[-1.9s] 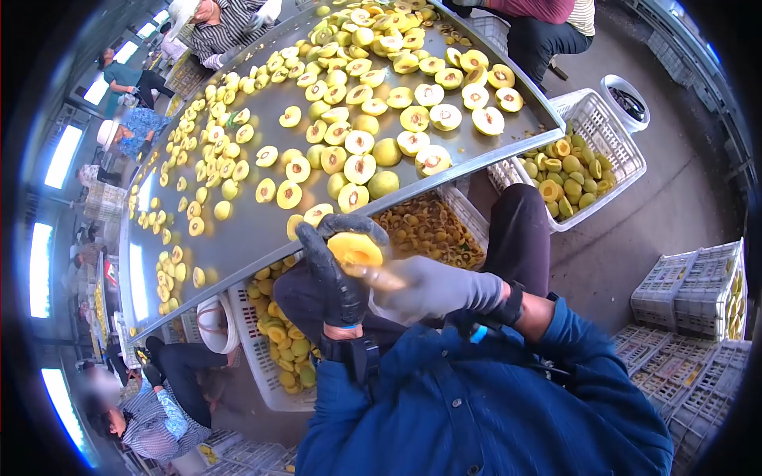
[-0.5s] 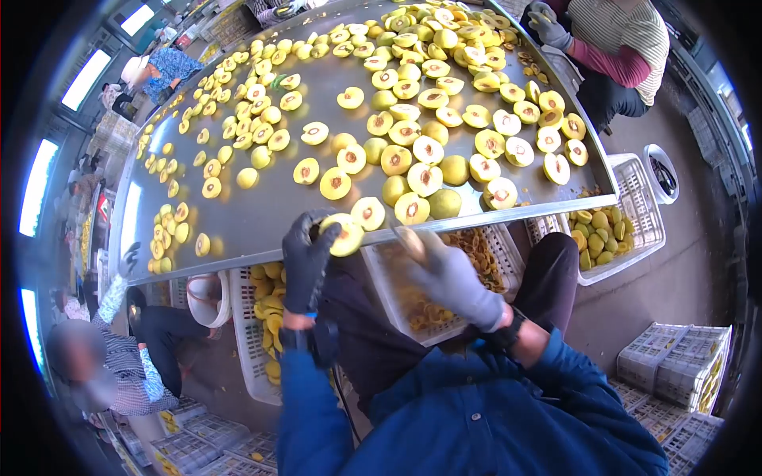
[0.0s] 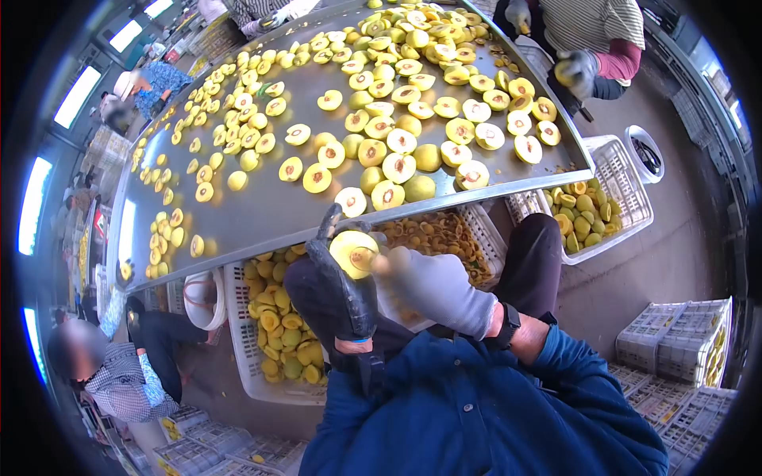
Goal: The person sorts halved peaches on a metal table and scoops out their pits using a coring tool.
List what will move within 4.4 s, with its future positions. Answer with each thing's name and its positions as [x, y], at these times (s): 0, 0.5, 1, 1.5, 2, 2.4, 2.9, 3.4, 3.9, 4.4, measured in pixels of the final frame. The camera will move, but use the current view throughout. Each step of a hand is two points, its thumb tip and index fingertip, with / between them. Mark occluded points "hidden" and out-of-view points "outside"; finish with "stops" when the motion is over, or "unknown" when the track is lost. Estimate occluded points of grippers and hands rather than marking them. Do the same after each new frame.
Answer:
wooden-handled coring tool: [377, 262] [392, 269] [412, 273] [449, 277] [404, 204] [392, 244] [389, 256] [411, 234] [392, 267] [400, 269]
yellow peach half: [354, 252] [380, 249] [375, 248] hidden hidden hidden hidden hidden hidden hidden
yellow peach half: [350, 201] [350, 201] [350, 201] [350, 201] [363, 209] [371, 228] [374, 241] [387, 218] [372, 254] [383, 258]
left hand: [375, 248]/[344, 222] [348, 233]/[372, 216] [329, 233]/[373, 212] [296, 230]/[282, 222] [356, 198]/[352, 187] [362, 222]/[369, 205] [338, 244]/[361, 212] [369, 226]/[363, 201] [359, 249]/[364, 232] [367, 249]/[368, 234]
right hand: [386, 274]/[397, 266] [401, 290]/[401, 275] [427, 299]/[423, 314] [457, 287]/[463, 280] [394, 222]/[393, 213] [394, 261]/[410, 254] [394, 288]/[410, 264] [398, 256]/[390, 248] [393, 280]/[412, 279] [408, 285]/[422, 273]

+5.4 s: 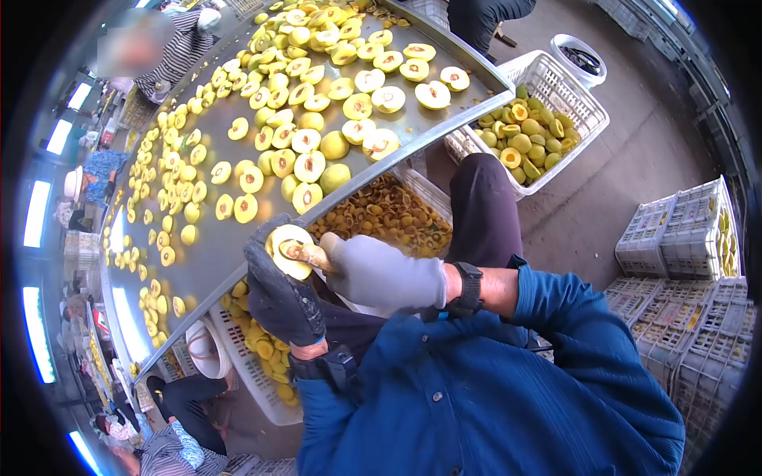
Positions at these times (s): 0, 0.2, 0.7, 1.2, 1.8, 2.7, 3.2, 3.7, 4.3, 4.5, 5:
wooden-handled coring tool: [313, 255] [317, 251] [336, 262] [333, 273] [361, 252] [408, 246] [324, 226] [314, 265] [317, 263] [316, 255] [332, 273]
yellow peach half: [289, 250] [298, 248] [313, 248] [308, 258] [294, 270] hidden hidden hidden hidden hidden hidden
yellow peach half: [307, 198] [307, 198] [307, 198] [307, 198] [307, 198] [311, 192] [291, 239] [286, 265] [291, 258] [295, 250] [309, 265]
left hand: [286, 252]/[268, 237] [295, 255]/[274, 235] [279, 238]/[294, 214] [253, 261]/[306, 230] [257, 267]/[284, 241] [313, 185]/[294, 175] [257, 238]/[281, 217] [240, 268]/[271, 244] [248, 250]/[273, 229] [245, 251]/[271, 226] [300, 251]/[304, 241]
right hand: [326, 273]/[334, 259] [340, 266]/[344, 250] [345, 282]/[345, 269] [351, 291]/[347, 278] [357, 271]/[352, 261] [410, 255]/[417, 246] [316, 246]/[327, 240] [332, 277]/[341, 265] [328, 284]/[339, 266] [328, 272]/[339, 254] [350, 292]/[354, 283]

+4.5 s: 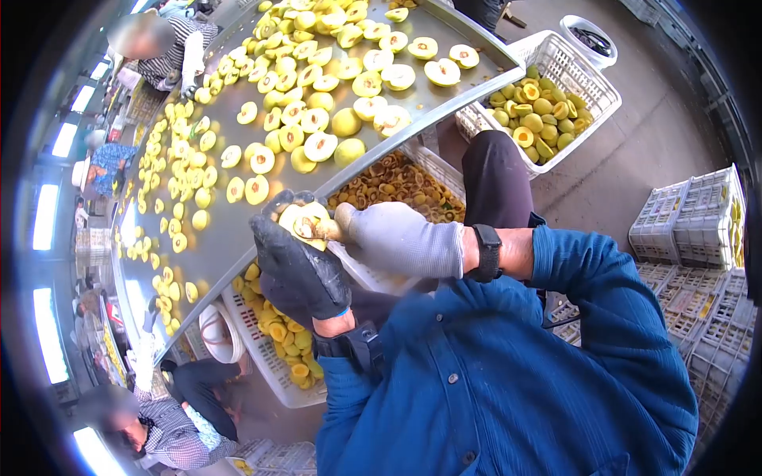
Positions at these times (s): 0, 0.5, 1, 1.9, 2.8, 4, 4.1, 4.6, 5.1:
wooden-handled coring tool: [326, 230] [343, 247] [349, 253] [407, 220] [317, 246] [407, 209] [420, 213] [426, 230] [312, 194]
yellow peach half: [305, 224] [318, 237] [308, 238] hidden hidden hidden hidden hidden hidden
yellow peach half: [256, 189] [256, 189] [256, 189] [266, 184] [290, 245] [276, 272] [263, 306] hidden hidden
yellow peach half: [236, 189] [236, 189] [236, 189] [236, 189] [236, 189] [236, 189] [236, 189] [234, 191] [290, 212]
left hand: [254, 225]/[280, 201] [308, 221]/[314, 214] [256, 241]/[290, 216] [269, 181]/[262, 178] [244, 251]/[269, 225] [240, 275]/[252, 252] [235, 309]/[244, 290] [237, 193]/[222, 192] [294, 204]/[273, 191]
right hand: [338, 246]/[349, 228] [360, 265]/[365, 257] [357, 284]/[346, 276] [410, 232]/[416, 221] [328, 261]/[338, 250] [410, 230]/[414, 225] [427, 224]/[434, 214] [433, 240]/[430, 231] [305, 207]/[311, 201]

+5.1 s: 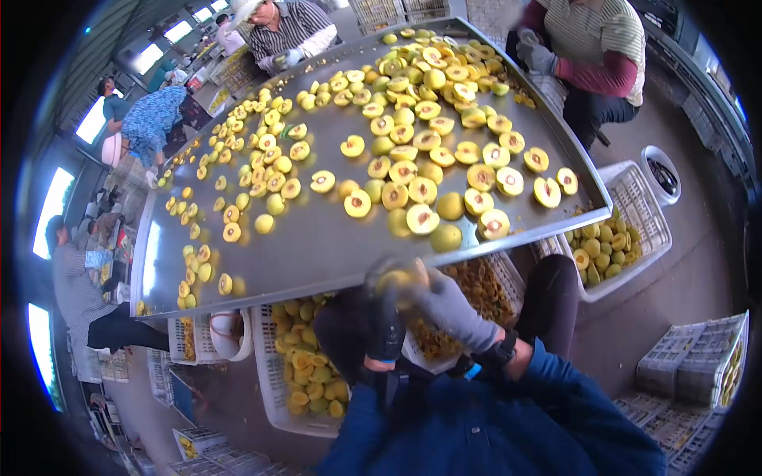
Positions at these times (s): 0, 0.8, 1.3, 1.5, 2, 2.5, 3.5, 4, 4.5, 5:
wooden-handled coring tool: [419, 274] [426, 329] [428, 343] [430, 337] [432, 341] [493, 308] [443, 253] [419, 318] [426, 328] [437, 333]
yellow peach half: [394, 283] [431, 333] [427, 335] [435, 333] [446, 333] [375, 315] hidden hidden hidden hidden
yellow peach half: [357, 203] [357, 203] [357, 203] [357, 203] [357, 203] [357, 203] [389, 262] [381, 318] [409, 325] [422, 317]
left hand: [402, 278]/[383, 255] [389, 313]/[407, 286] [404, 314]/[403, 290] [403, 307]/[428, 290] [396, 308]/[427, 280] [318, 310]/[346, 280] [388, 260]/[377, 234] [388, 308]/[374, 283] [383, 315]/[400, 292] [403, 312]/[409, 284]
right hand: [412, 286]/[412, 278] [431, 346]/[444, 337] [432, 365]/[430, 354] [436, 361]/[431, 350] [444, 363]/[444, 362] [500, 318]/[503, 317] [431, 267]/[437, 256] [417, 329]/[427, 322] [438, 336]/[448, 330] [440, 364]/[437, 363]

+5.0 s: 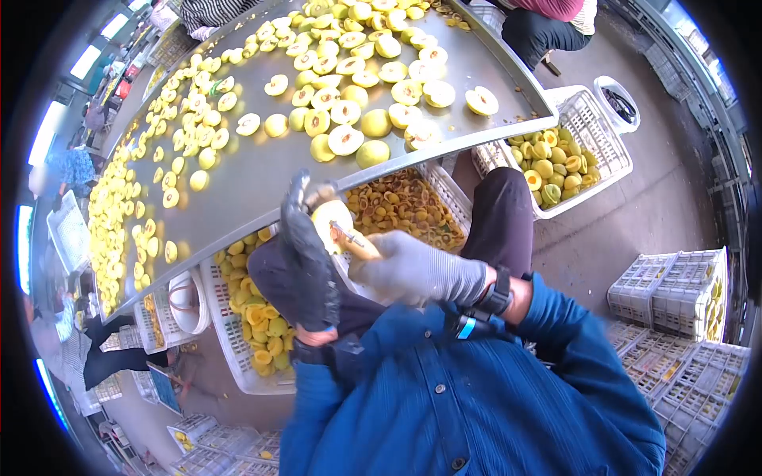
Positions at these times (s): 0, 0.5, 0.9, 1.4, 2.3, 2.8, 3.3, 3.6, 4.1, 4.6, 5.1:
wooden-handled coring tool: [356, 244] [353, 255] [349, 263] [416, 233] [402, 213] [353, 215] [370, 220] [355, 218] [336, 247] [353, 246] [361, 269]
yellow peach half: [332, 224] [339, 238] [336, 241] [247, 278] hidden hidden hidden hidden hidden hidden hidden
yellow peach half: [323, 148] [323, 148] [323, 148] [323, 148] [314, 165] [326, 205] [313, 232] [337, 238] [312, 237] [335, 226] [338, 250]
left hand: [300, 213]/[315, 190] [293, 218]/[326, 202] [285, 222]/[329, 204] [209, 279]/[228, 252] [304, 160]/[313, 152] [315, 198]/[322, 174] [330, 224]/[342, 204] [317, 236]/[329, 214] [291, 240]/[304, 212] [301, 218]/[313, 185] [308, 225]/[319, 212]
right hand: [362, 279]/[363, 280] [366, 283]/[366, 265] [354, 288]/[355, 284] [428, 242]/[431, 235] [403, 228]/[413, 222] [355, 226]/[373, 223] [362, 248]/[367, 222] [340, 248]/[343, 217] [342, 258]/[352, 248] [357, 269]/[358, 254] [367, 293]/[358, 277]

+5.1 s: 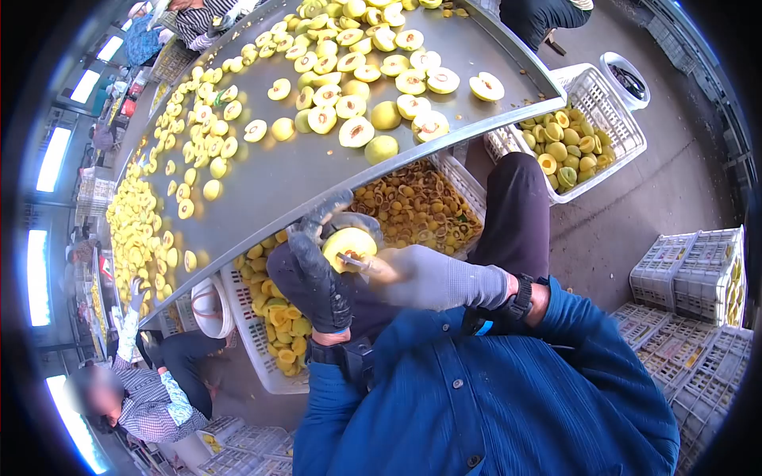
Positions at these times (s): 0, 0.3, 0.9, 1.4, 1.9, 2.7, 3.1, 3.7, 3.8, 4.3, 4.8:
wooden-handled coring tool: [374, 268] [367, 267] [394, 246] [443, 230] [452, 224] [359, 225] [353, 235] [355, 232] [356, 225] [352, 244] [352, 244]
yellow peach half: [349, 250] [343, 247] [322, 247] hidden hidden hidden hidden hidden hidden hidden hidden
yellow peach half: [356, 132] [356, 132] [356, 132] [356, 132] [358, 128] [330, 214] [323, 227] [335, 222] [332, 217] [325, 235] [326, 238]
left hand: [316, 228]/[327, 214] [307, 227]/[335, 208] [281, 241]/[297, 217] [256, 322]/[250, 318] [363, 127]/[348, 116] [293, 220]/[311, 192] [276, 230]/[313, 202] [298, 217]/[312, 200] [303, 217]/[309, 194] [311, 240]/[298, 230] [287, 235]/[311, 211]
right hand: [380, 292]/[371, 275] [367, 291]/[366, 285] [387, 267]/[376, 254] [447, 238]/[453, 230] [451, 231]/[459, 223] [365, 235]/[381, 229] [363, 251]/[376, 240] [356, 252]/[356, 236] [350, 250]/[348, 238] [368, 256]/[378, 245] [373, 253]/[379, 241]

